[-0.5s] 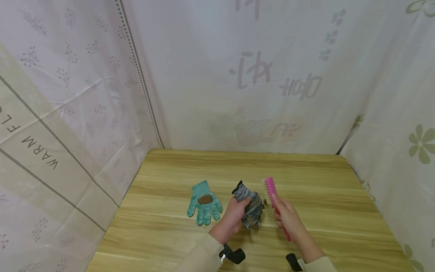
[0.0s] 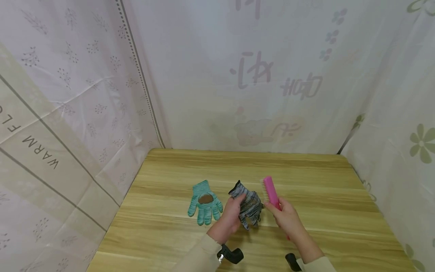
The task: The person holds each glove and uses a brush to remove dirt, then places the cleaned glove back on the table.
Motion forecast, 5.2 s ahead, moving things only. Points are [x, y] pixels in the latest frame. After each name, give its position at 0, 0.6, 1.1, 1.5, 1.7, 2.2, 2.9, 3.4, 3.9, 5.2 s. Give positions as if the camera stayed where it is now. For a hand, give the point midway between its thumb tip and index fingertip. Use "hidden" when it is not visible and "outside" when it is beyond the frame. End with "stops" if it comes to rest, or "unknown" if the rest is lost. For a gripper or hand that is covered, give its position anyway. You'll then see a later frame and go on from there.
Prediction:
gray striped knit glove: [249, 203] [252, 211] [251, 216] [251, 213] [251, 211] [258, 216] [257, 216] [257, 213] [250, 205] [249, 200]
pink cleaning brush: [274, 199] [264, 200] [255, 203] [255, 202] [258, 201] [264, 197] [274, 195] [273, 197] [274, 196] [262, 197]
brown dirt clump: hidden hidden hidden hidden hidden [249, 206] [257, 210] [259, 208] [253, 200] hidden
left hand: [248, 194] [261, 196] [262, 198] unknown
right hand: [273, 202] [265, 209] [255, 212] [258, 212] [260, 210] [265, 206] [275, 204] [277, 206] [277, 204] [268, 202]

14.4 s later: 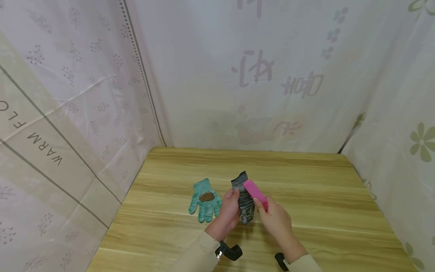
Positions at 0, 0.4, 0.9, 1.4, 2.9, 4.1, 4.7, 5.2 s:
pink cleaning brush: [260, 197] [264, 195] [266, 196] [274, 194] [265, 196] [272, 195] [267, 195] [259, 196]
right hand: [266, 203] [270, 202] [273, 202] [279, 201] [272, 202] [278, 201] [272, 200] [265, 201]

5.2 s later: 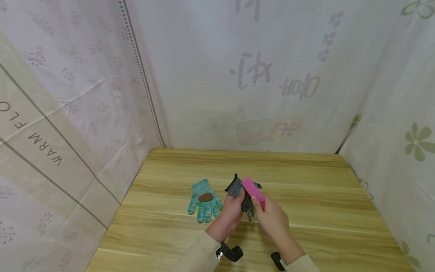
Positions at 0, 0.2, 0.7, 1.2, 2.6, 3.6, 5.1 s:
pink cleaning brush: [258, 196] [259, 196] [262, 195] [266, 194] [276, 194] [265, 193] [270, 191]
right hand: [263, 201] [265, 200] [269, 201] [272, 199] [280, 201] [271, 200] [275, 197]

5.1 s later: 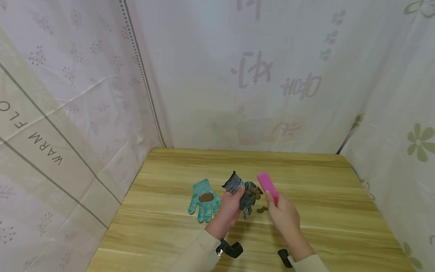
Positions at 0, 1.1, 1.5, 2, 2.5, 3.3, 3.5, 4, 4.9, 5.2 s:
pink cleaning brush: [271, 191] [260, 196] [265, 194] [262, 195] [268, 194] [277, 195] stops
brown dirt clump: [255, 192] hidden hidden hidden [257, 191] [294, 172] [293, 163] stops
left hand: [251, 185] [250, 185] [251, 187] [251, 185] [251, 187] [248, 185] [247, 186] [247, 192] [240, 186] [240, 183]
right hand: [276, 198] [267, 202] [272, 200] [270, 201] [274, 201] [282, 202] stops

